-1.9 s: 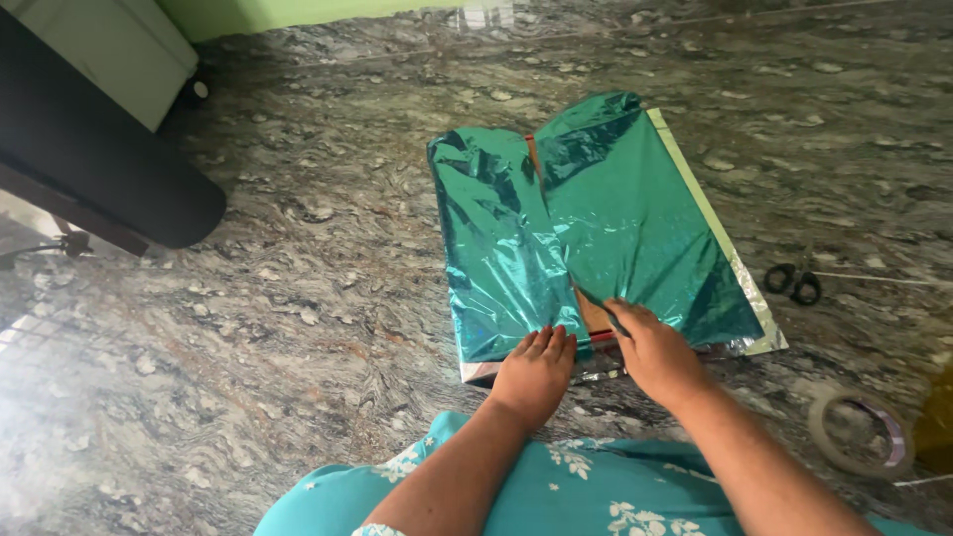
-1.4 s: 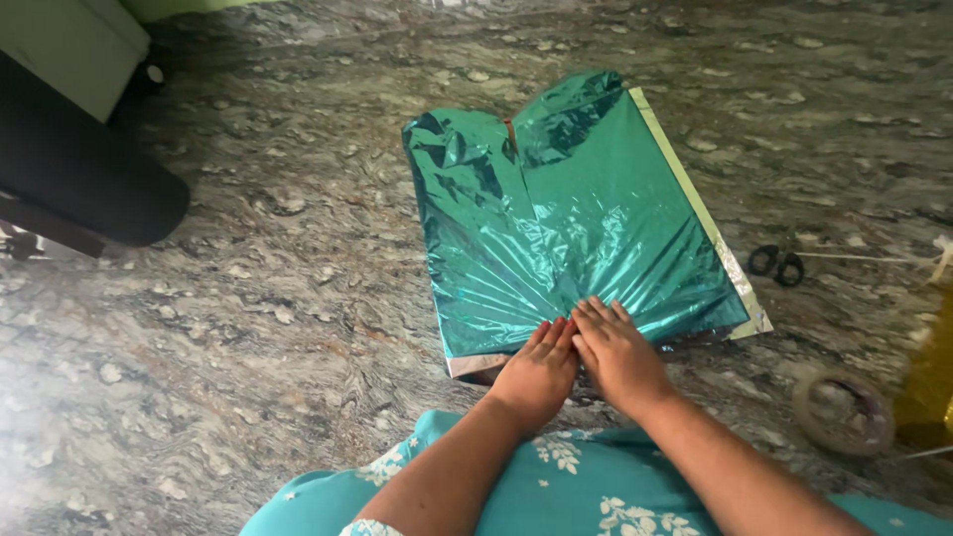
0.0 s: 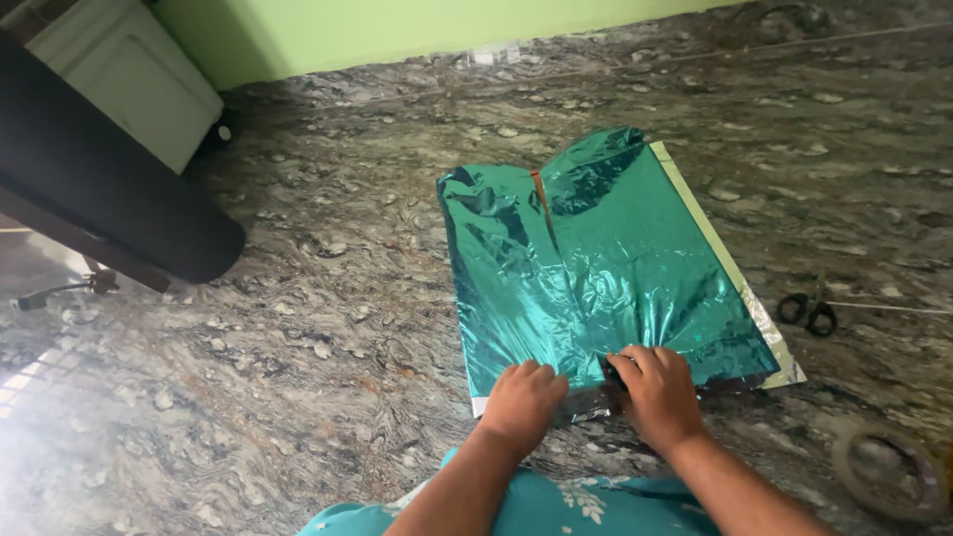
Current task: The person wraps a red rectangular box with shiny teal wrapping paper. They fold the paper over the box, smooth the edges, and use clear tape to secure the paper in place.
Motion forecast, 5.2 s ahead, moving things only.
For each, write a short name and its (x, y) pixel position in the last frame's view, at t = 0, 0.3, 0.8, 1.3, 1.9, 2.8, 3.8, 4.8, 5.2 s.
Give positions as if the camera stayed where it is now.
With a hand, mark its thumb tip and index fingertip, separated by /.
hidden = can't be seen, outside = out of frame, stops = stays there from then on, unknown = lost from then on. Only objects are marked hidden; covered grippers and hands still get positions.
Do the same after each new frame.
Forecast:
red box with brown cardboard panel: (593, 293) (593, 293) (593, 293) (593, 293) (573, 289) (570, 259) (593, 264) (539, 260) (538, 259)
shiny teal wrapping paper sheet: (509, 280) (514, 280) (465, 255) (395, 313) (390, 327) (390, 327) (375, 299) (378, 296) (386, 301)
shiny teal wrapping paper sheet: (652, 268) (653, 267) (753, 244) (779, 237) (786, 248) stops
left hand: (546, 401)/(555, 394) (550, 405)/(559, 400) (409, 333)/(391, 337) (319, 420)/(306, 435) (455, 352)/(423, 339) (545, 376)/(537, 373) (465, 403)/(457, 352) (428, 385)/(400, 347) (430, 346)/(420, 354)
right hand: (626, 387)/(612, 358) (613, 375)/(609, 359) (854, 289)/(854, 284) (901, 322)/(890, 327) (690, 337)/(702, 341) (640, 351)/(640, 359) (792, 314)/(766, 295) (714, 308)/(707, 295) (710, 302)/(706, 290)

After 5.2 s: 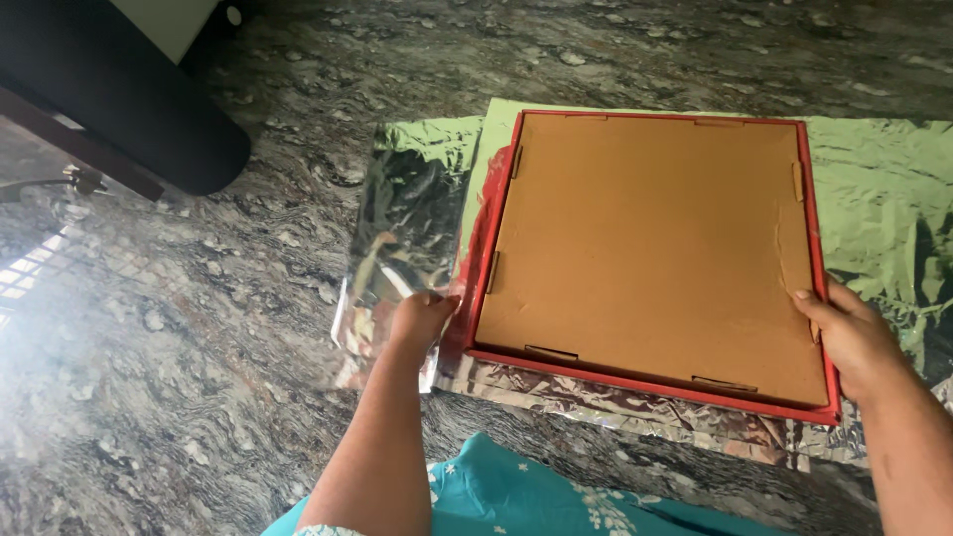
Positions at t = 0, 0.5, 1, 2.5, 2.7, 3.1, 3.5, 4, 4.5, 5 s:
red box with brown cardboard panel: (655, 250) (650, 251) (663, 251) (664, 256) (667, 246) (659, 262) (667, 269) (670, 265) (658, 271) (619, 266)
shiny teal wrapping paper sheet: (410, 246) (413, 248) (397, 241) stops
shiny teal wrapping paper sheet: (882, 231) (882, 231) (882, 231) (882, 231) (882, 231) (884, 292) (898, 286) (899, 276) (802, 287) (781, 289)
left hand: (455, 301)/(442, 305) (468, 293)/(450, 273) (450, 285)/(446, 273) (515, 340)/(506, 285) (510, 335)/(497, 289) (509, 365)/(491, 305) (508, 375)/(498, 330) (512, 372)/(499, 317) (513, 378)/(500, 322) (520, 378)/(509, 330)
right hand: (801, 294)/(795, 277) (799, 295)/(796, 279) (810, 285)/(805, 277) (808, 338)/(820, 345) (809, 362)/(837, 351) (946, 402)/outside (943, 385)/outside (905, 355)/outside (725, 408)/(707, 384) (688, 464)/(655, 435)

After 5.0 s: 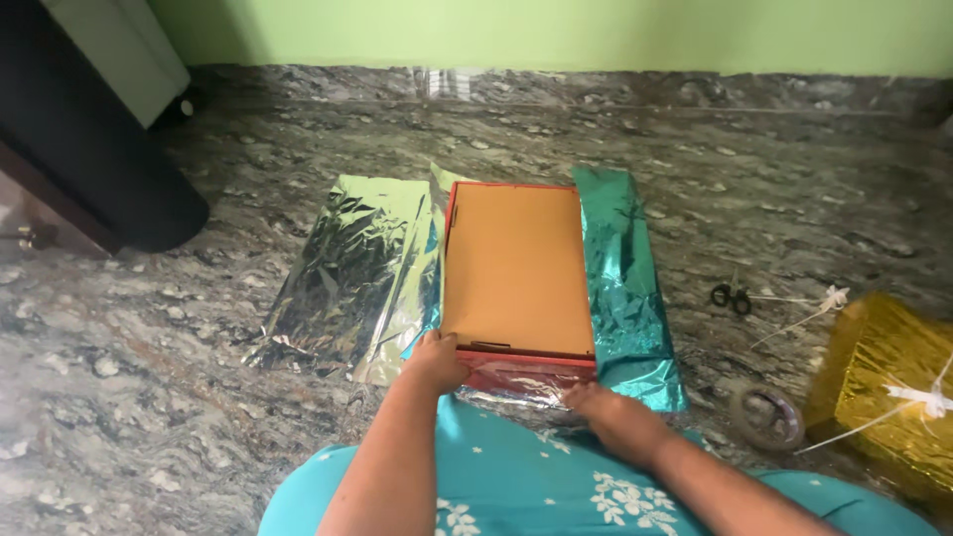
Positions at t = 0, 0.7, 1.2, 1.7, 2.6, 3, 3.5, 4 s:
red box with brown cardboard panel: (529, 272) (535, 267) (519, 271) (519, 271) (522, 273) (555, 285) stops
shiny teal wrapping paper sheet: (345, 272) (345, 272) (345, 272) (355, 269) (374, 259) (486, 276) (489, 274) (494, 273)
left hand: (466, 373)/(453, 341) (467, 332)/(443, 321) (447, 331)/(449, 331) (409, 306)/(391, 306) (385, 272)/(381, 271) (520, 376)/(526, 339) (531, 382)/(530, 357) (515, 390)/(532, 336)
right hand: (592, 414)/(567, 399) (629, 397)/(620, 371) (613, 388)/(610, 362) (583, 375)/(592, 336) (541, 375)/(548, 335) (549, 378)/(553, 345) (578, 343)/(578, 328) (575, 336)/(608, 317)

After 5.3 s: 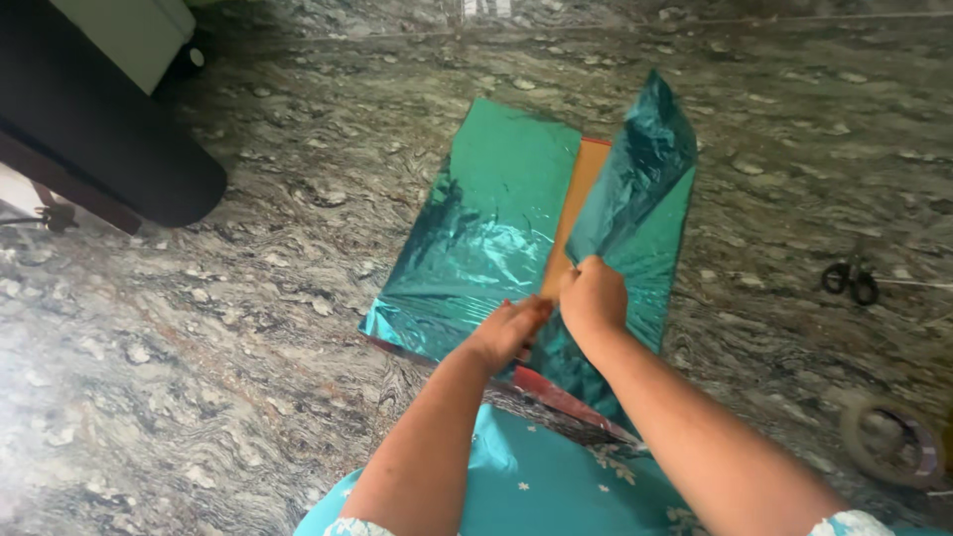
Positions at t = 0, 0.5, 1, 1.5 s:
red box with brown cardboard panel: (558, 253) (504, 248) stops
shiny teal wrapping paper sheet: (484, 231) (450, 216) (436, 213) (374, 183)
shiny teal wrapping paper sheet: (628, 238) (584, 238) (579, 261) (598, 245)
left hand: (554, 325)/(547, 306) (521, 311)/(503, 306) (486, 301)/(476, 290) (339, 274)/(251, 245)
right hand: (571, 265)/(579, 272) (529, 256)/(532, 272) (612, 314)/(632, 314) (548, 303)/(559, 298)

